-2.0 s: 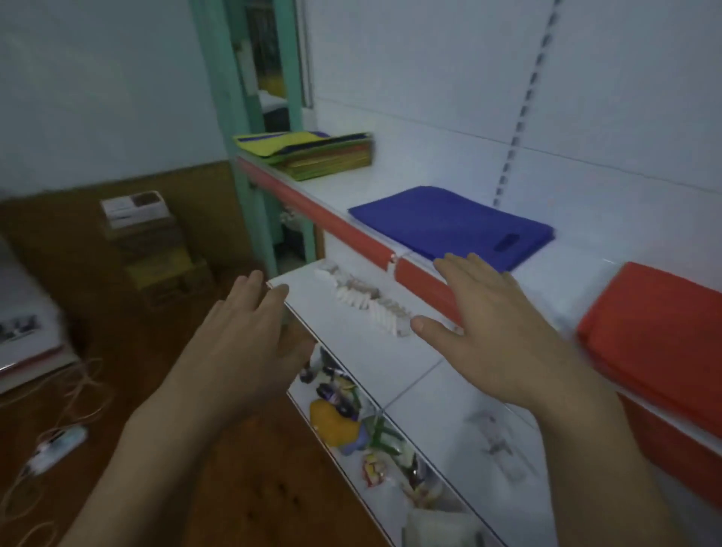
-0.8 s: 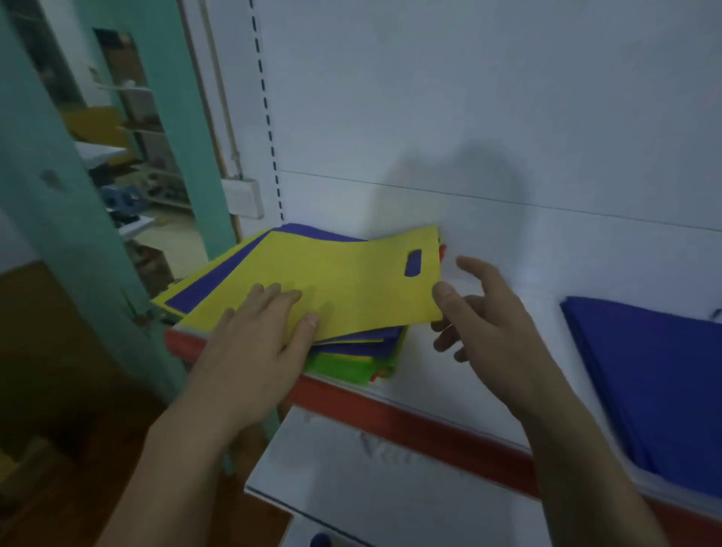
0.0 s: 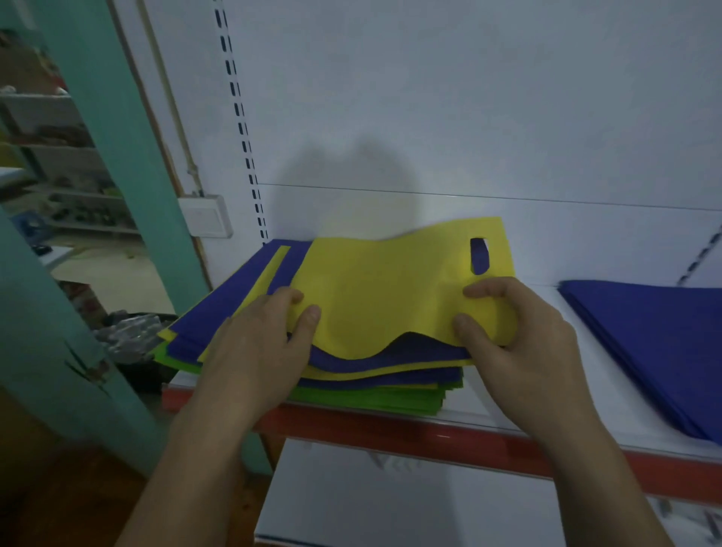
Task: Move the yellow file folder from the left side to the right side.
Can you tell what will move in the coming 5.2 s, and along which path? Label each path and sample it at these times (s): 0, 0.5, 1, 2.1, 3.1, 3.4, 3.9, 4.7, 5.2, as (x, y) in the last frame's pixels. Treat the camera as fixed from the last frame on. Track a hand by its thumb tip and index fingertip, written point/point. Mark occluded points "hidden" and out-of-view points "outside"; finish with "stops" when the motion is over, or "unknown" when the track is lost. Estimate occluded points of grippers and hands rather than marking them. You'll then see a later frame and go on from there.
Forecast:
yellow file folder with handle slot: (389, 288) (388, 292) (437, 275) outside outside hidden outside outside outside
blue file folder with handle slot: (389, 355) (376, 360) (427, 354) outside outside stops
left hand: (317, 307)/(301, 292) (310, 317)/(286, 263) (325, 267)/(323, 228) (701, 341)/(698, 332) outside outside outside outside outside
right hand: (460, 318)/(466, 299) (464, 322)/(466, 292) (541, 307)/(540, 282) outside unknown

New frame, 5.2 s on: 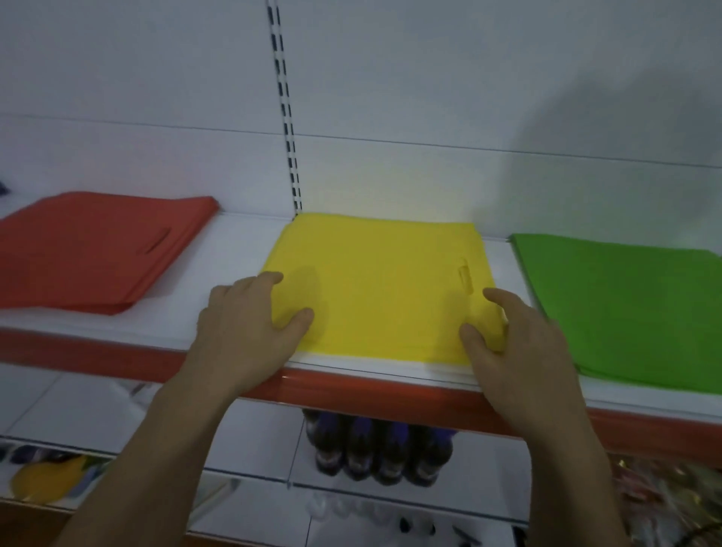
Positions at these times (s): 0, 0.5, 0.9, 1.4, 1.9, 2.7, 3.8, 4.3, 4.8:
yellow file folder with handle slot: (384, 288) (455, 254) stops
left hand: (315, 310)/(279, 275) (36, 314)/(10, 268) outside outside outside outside outside outside outside
right hand: (466, 327)/(486, 293) (212, 295)/(235, 260) outside outside outside outside outside outside outside

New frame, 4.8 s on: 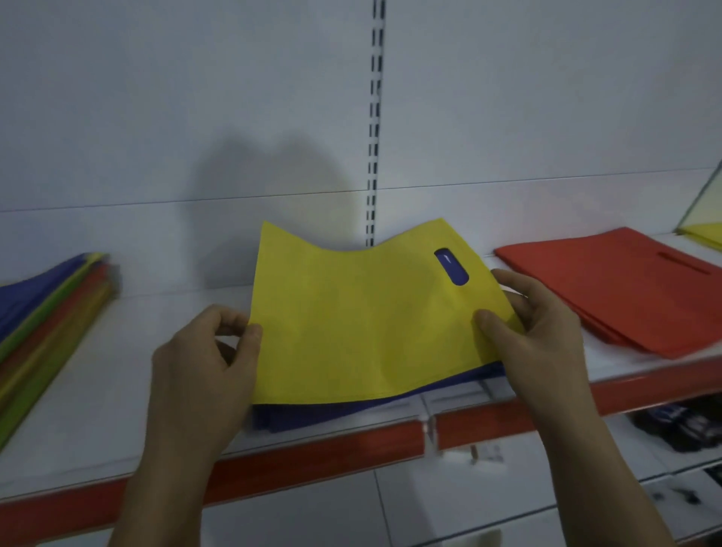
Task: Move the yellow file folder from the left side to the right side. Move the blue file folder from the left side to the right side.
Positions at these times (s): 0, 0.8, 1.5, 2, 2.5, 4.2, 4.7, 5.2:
yellow file folder with handle slot: (367, 321) (449, 280) outside outside outside hidden hidden hidden
blue file folder with handle slot: (367, 404) (347, 311) stops
left hand: (256, 325)/(255, 331) (342, 282)/(345, 271) outside outside outside outside unknown
right hand: (482, 316)/(489, 278) (570, 294)/(584, 277) outside outside outside outside outside outside

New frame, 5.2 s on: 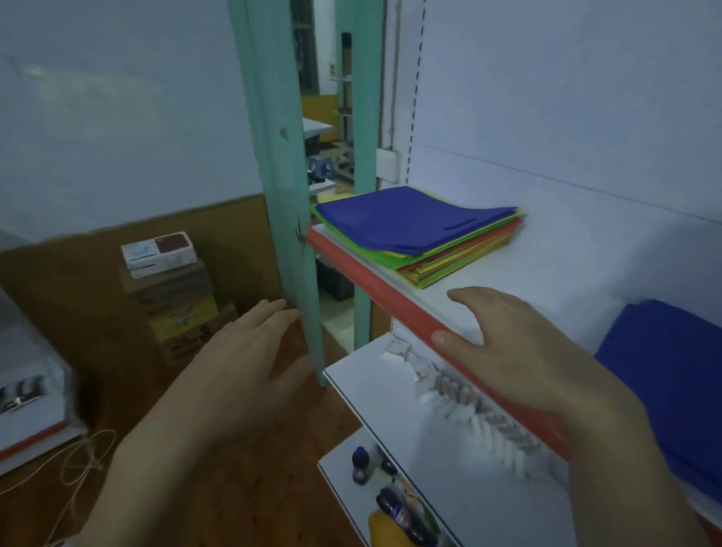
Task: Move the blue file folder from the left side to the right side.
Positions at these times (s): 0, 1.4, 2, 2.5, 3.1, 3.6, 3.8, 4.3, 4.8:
bunch of blue file folders: (406, 218) (421, 214) (421, 219) (464, 196) outside outside (627, 339) stops
left hand: (322, 353)/(308, 297) (378, 210)/(383, 204) (378, 221)/(383, 197) (408, 178)/(407, 173) (614, 314)/(650, 271) (643, 384)/(641, 339) (640, 358)/(634, 309) (477, 244)/(480, 217) (371, 224)/(381, 208)
right hand: (433, 329)/(445, 291) (457, 223)/(468, 214) (441, 235)/(445, 218) (518, 252)/(525, 227) outside outside outside (595, 288)/(655, 268) (411, 225)/(442, 211)

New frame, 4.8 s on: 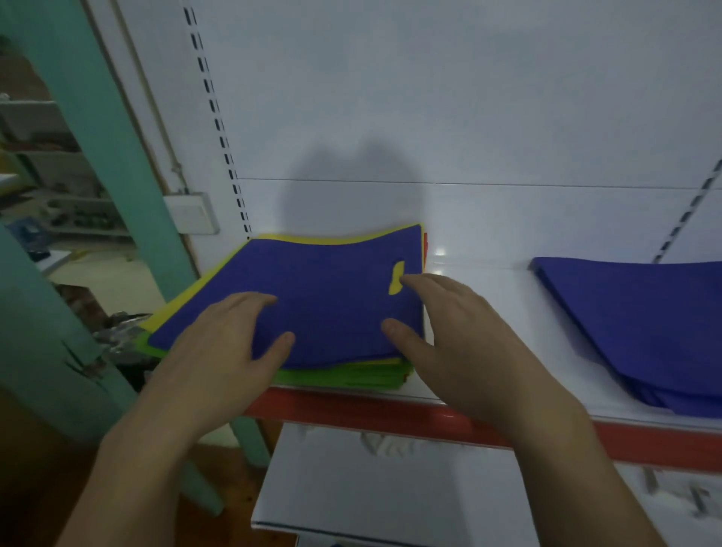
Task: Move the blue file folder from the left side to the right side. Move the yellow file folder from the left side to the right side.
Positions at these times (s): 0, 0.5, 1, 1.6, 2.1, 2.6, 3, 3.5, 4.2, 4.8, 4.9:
bunch of blue file folders: (316, 295) (334, 297) (355, 296) (372, 293) (368, 282) (467, 276) (627, 307) (654, 325) (633, 321) stops
left hand: (296, 333)/(277, 296) (285, 320)/(284, 295) (289, 322)/(284, 283) (307, 322)/(279, 271) (274, 277)/(264, 238) (376, 258)/(393, 237) (590, 279)/(600, 245) (652, 353)/(622, 324) (699, 347)/(633, 297) (395, 311)/(364, 278) (350, 311)/(323, 290)
right hand: (386, 314)/(397, 271) (397, 316)/(414, 269) (424, 307)/(438, 265) (451, 305)/(463, 259) (444, 294)/(465, 251) (598, 300)/(615, 271) outside outside outside (508, 304)/(490, 267) (469, 292)/(457, 260)

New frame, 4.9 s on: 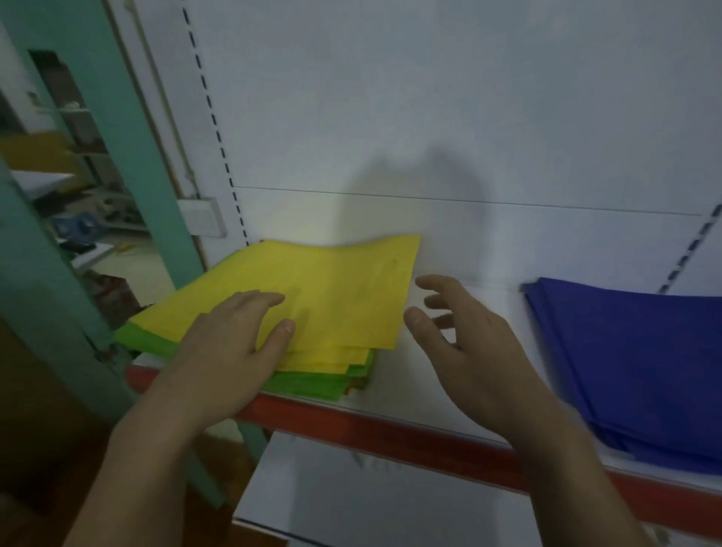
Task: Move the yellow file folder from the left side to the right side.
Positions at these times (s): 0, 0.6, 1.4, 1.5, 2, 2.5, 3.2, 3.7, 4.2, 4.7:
bunch of yellow file folders: (310, 293) (317, 299) (352, 298) (364, 300) (414, 295) outside hidden hidden hidden outside
left hand: (297, 320)/(288, 297) (254, 325)/(265, 301) (242, 302)/(238, 282) (245, 305)/(241, 281) (297, 276)/(299, 246) outside unknown
right hand: (411, 310)/(411, 278) (374, 302)/(368, 297) (367, 312)/(376, 299) (378, 317)/(388, 299) (484, 341)/(483, 323) outside unknown

